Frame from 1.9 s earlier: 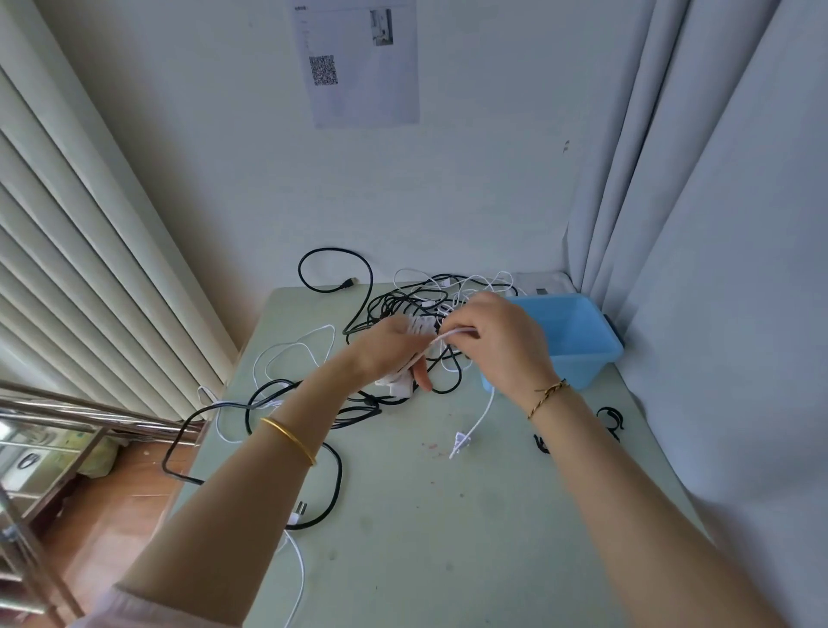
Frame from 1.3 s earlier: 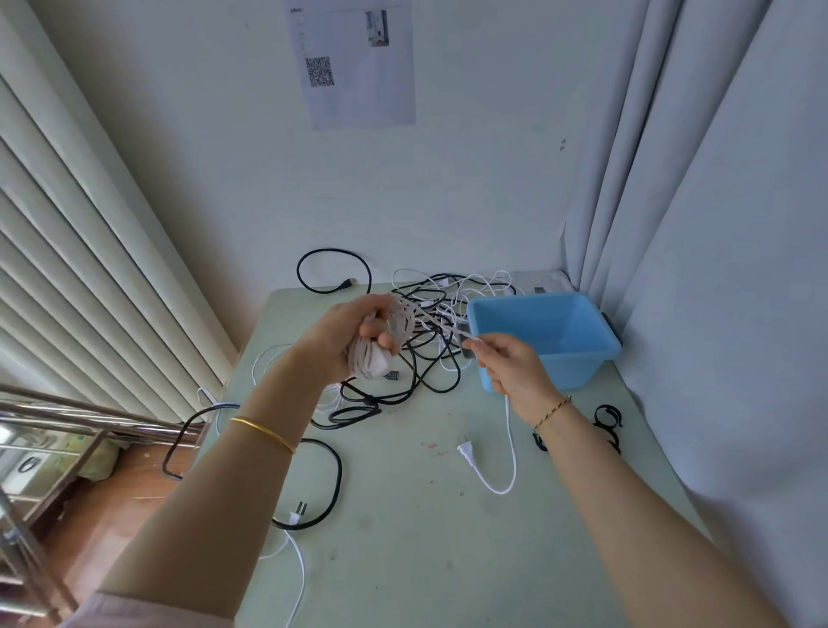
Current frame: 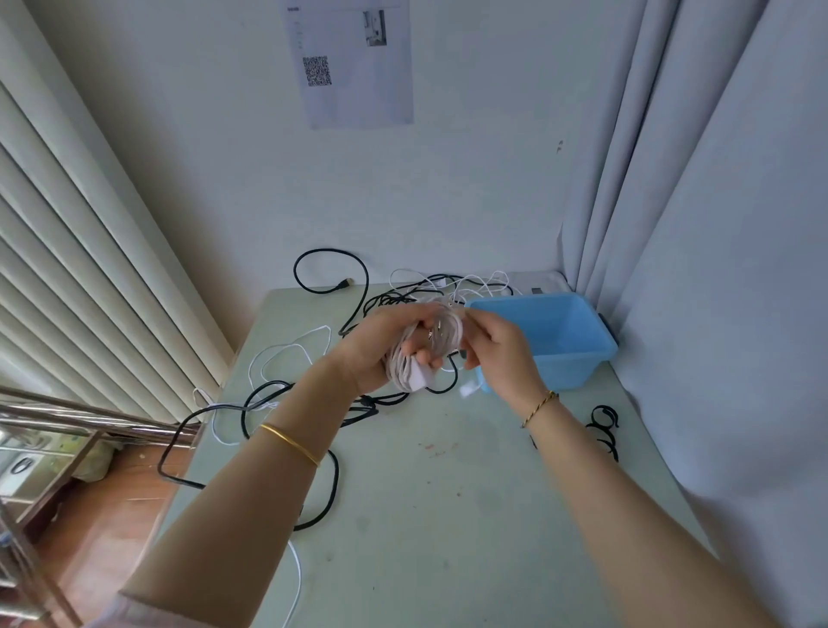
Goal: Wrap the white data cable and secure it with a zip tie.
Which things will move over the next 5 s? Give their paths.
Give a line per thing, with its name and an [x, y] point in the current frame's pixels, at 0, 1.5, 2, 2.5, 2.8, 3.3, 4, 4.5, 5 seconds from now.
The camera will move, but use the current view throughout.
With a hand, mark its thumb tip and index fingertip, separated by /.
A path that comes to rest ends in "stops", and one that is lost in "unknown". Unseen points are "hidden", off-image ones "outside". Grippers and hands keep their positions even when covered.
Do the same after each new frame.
long white cable: [424, 347] [430, 369] [442, 380] [479, 427] [477, 424] [480, 417] [464, 412] [460, 411] [452, 410]
yellow cable tie: [591, 454] [591, 454] [591, 454] [591, 454] [591, 454] [593, 453] [501, 436] [536, 398] [491, 369]
left hand: [444, 312]/[428, 330] [436, 291]/[458, 370] [439, 310]/[461, 373] [496, 399]/[485, 401] [478, 401]/[474, 399] [480, 396]/[475, 393] [463, 391]/[459, 388] [457, 389]/[453, 386] [450, 388]/[446, 386]
right hand: [460, 314]/[448, 329] [420, 345]/[429, 336] [440, 341]/[446, 338] [489, 386]/[488, 388] [519, 404]/[516, 410] [559, 460]/[568, 468] [495, 434]/[499, 435] [527, 416]/[541, 410] [487, 378]/[479, 382]

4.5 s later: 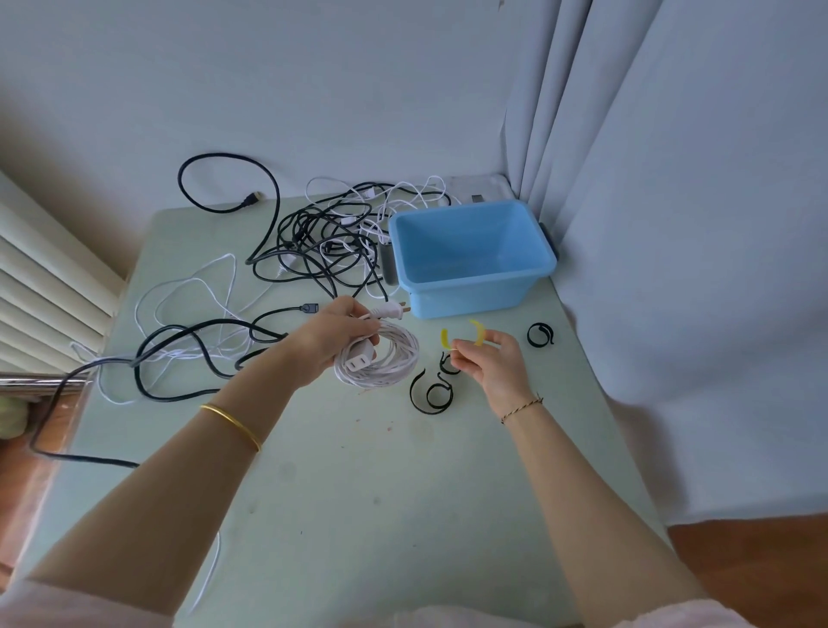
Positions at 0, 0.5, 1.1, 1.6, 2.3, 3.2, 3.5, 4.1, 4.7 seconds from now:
long white cable: [378, 351] [368, 351] [356, 361] [351, 362] [350, 360] [346, 347] [350, 344] [352, 323] [357, 322]
yellow cable tie: [462, 331] [395, 311] [363, 334] hidden hidden hidden hidden [371, 301] [354, 290]
left hand: [374, 327]/[368, 324] [365, 326]/[359, 325] [367, 326]/[356, 323] [376, 320]/[356, 314] [374, 322]/[357, 324] [363, 300]/[364, 310] [357, 293]/[361, 306] [344, 282]/[353, 275] [355, 281]/[355, 283]
right hand: [457, 346]/[472, 338] [403, 314]/[396, 319] [381, 320]/[388, 317] [361, 333]/[366, 309] [369, 345]/[382, 321] [363, 328]/[382, 308] [353, 323]/[375, 304] [357, 306]/[395, 282] [359, 255]/[362, 258]

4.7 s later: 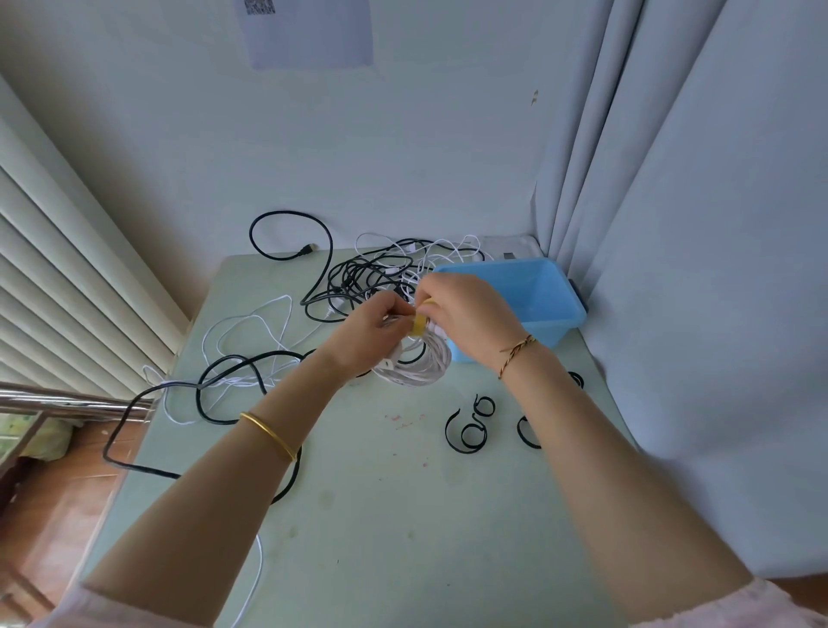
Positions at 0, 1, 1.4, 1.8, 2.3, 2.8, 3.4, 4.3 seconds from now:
long white cable: [413, 355] [420, 354] [422, 352] [423, 351] [426, 343] [422, 353] [419, 350] [456, 290]
yellow cable tie: [419, 324] [429, 286] [426, 317] [428, 320] [422, 330] [421, 333] [413, 308] [445, 264]
left hand: [412, 319]/[412, 321] [426, 324]/[420, 315] [428, 324]/[419, 278] [428, 326]/[423, 277] [428, 307]/[416, 272] [427, 318]/[417, 297] [415, 313]/[412, 301] [432, 280]/[430, 277]
right hand: [419, 297]/[420, 300] [417, 304]/[427, 272] [422, 305]/[431, 297] [422, 305]/[427, 304] [412, 289]/[432, 301] [411, 291]/[424, 312] [411, 330]/[411, 311] [455, 300]/[442, 310]

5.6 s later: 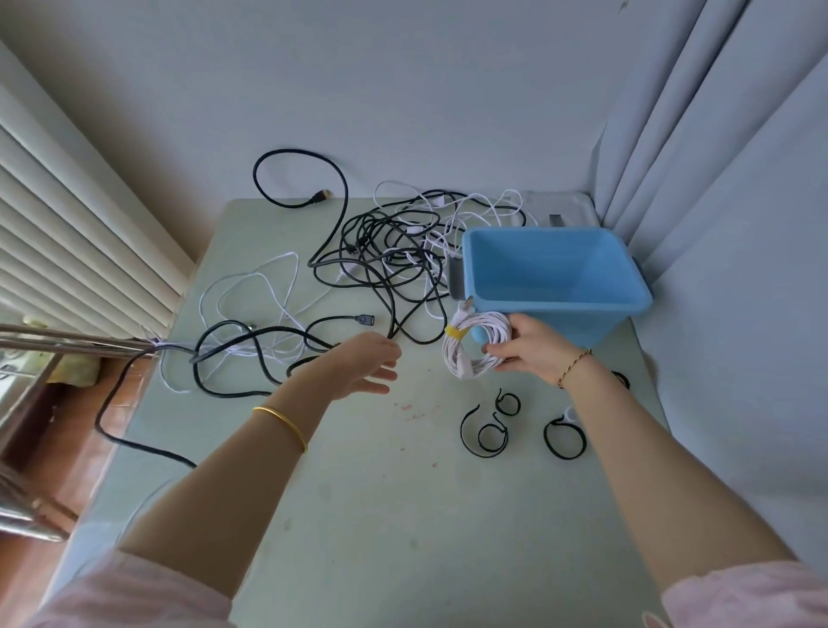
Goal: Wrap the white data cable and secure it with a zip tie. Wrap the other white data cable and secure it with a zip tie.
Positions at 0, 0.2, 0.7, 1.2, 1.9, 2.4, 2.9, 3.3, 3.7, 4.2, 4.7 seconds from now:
long white cable: [475, 343] [455, 367] [314, 521] [280, 556] [187, 599] [203, 602] [203, 602] hidden hidden hidden hidden
short white cable: [142, 505] [142, 505] [175, 578] [153, 576] outside [147, 519] [380, 515] [413, 490] [439, 510] [459, 558] [445, 563]
yellow cable tie: [455, 333] [429, 362] [261, 548] [210, 595] outside outside hidden hidden hidden hidden hidden
left hand: [396, 354]/[398, 353] [360, 366]/[368, 365] [195, 511]/[173, 487] [171, 539]/[175, 537] outside [244, 359]/[244, 375] [404, 472]/[391, 471] [436, 452]/[418, 454] [423, 480]/[421, 487] [418, 450]/[415, 461] [444, 369]/[466, 347]
right hand: [486, 354]/[484, 331] [468, 377]/[462, 354] [337, 511]/[341, 492] [308, 539]/[309, 516] [213, 567]/[236, 552] [411, 336]/[377, 351] [460, 408]/[454, 401] [473, 441]/[487, 446] [512, 417]/[495, 419] [534, 446]/[542, 463] [472, 400]/[451, 389]

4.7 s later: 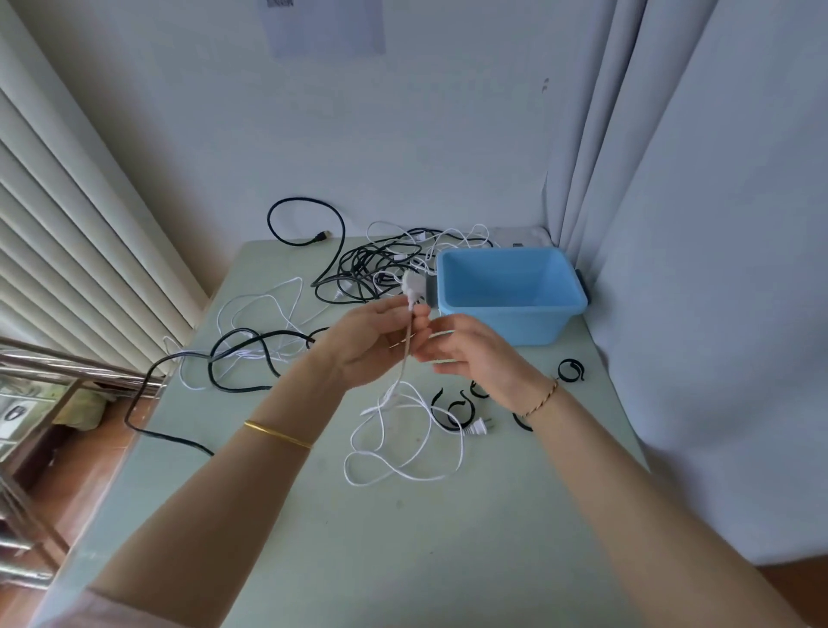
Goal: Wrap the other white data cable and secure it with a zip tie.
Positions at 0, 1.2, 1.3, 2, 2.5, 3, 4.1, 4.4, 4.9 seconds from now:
short white cable: [404, 408] [410, 409] [412, 403] [412, 412] [403, 376] [419, 395] [414, 359] [421, 383] [419, 347]
left hand: [412, 317]/[427, 300] [416, 343]/[429, 362] [403, 331]/[422, 332] [409, 387]/[407, 402] [395, 307]/[408, 311] [415, 360]/[420, 390] [420, 308]/[436, 330] [424, 358]/[429, 396] [395, 328]/[411, 345]
right hand: [433, 339]/[419, 337] [435, 333]/[428, 354] [429, 345]/[423, 370] [448, 337]/[446, 355] [409, 389]/[396, 410] [438, 365]/[445, 373] [408, 406]/[406, 420] [443, 363]/[442, 367] [416, 339]/[425, 356]

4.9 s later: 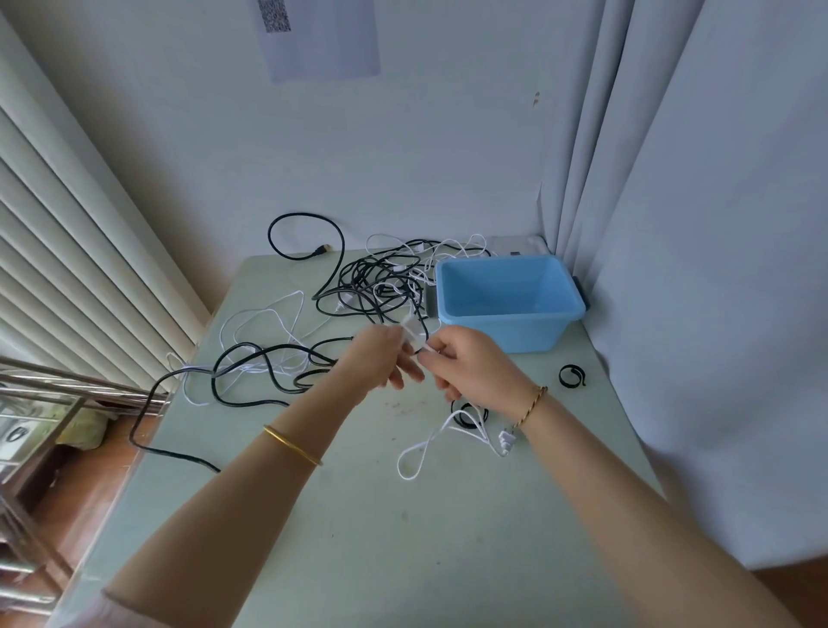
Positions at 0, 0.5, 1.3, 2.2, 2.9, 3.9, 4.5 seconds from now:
short white cable: [420, 356] [412, 346] [396, 330] [420, 384] [374, 309] [396, 404] [398, 334]
left hand: [396, 338]/[412, 355] [417, 315]/[438, 347] [381, 310]/[405, 328] [427, 375]/[426, 412] [356, 300]/[378, 316] [408, 389]/[407, 420] [398, 308]/[423, 323]
right hand: [417, 349]/[427, 366] [421, 387]/[419, 401] [411, 365]/[410, 380] [460, 363]/[453, 367] [426, 357]/[407, 342] [427, 373]/[444, 381] [407, 407]/[397, 419]

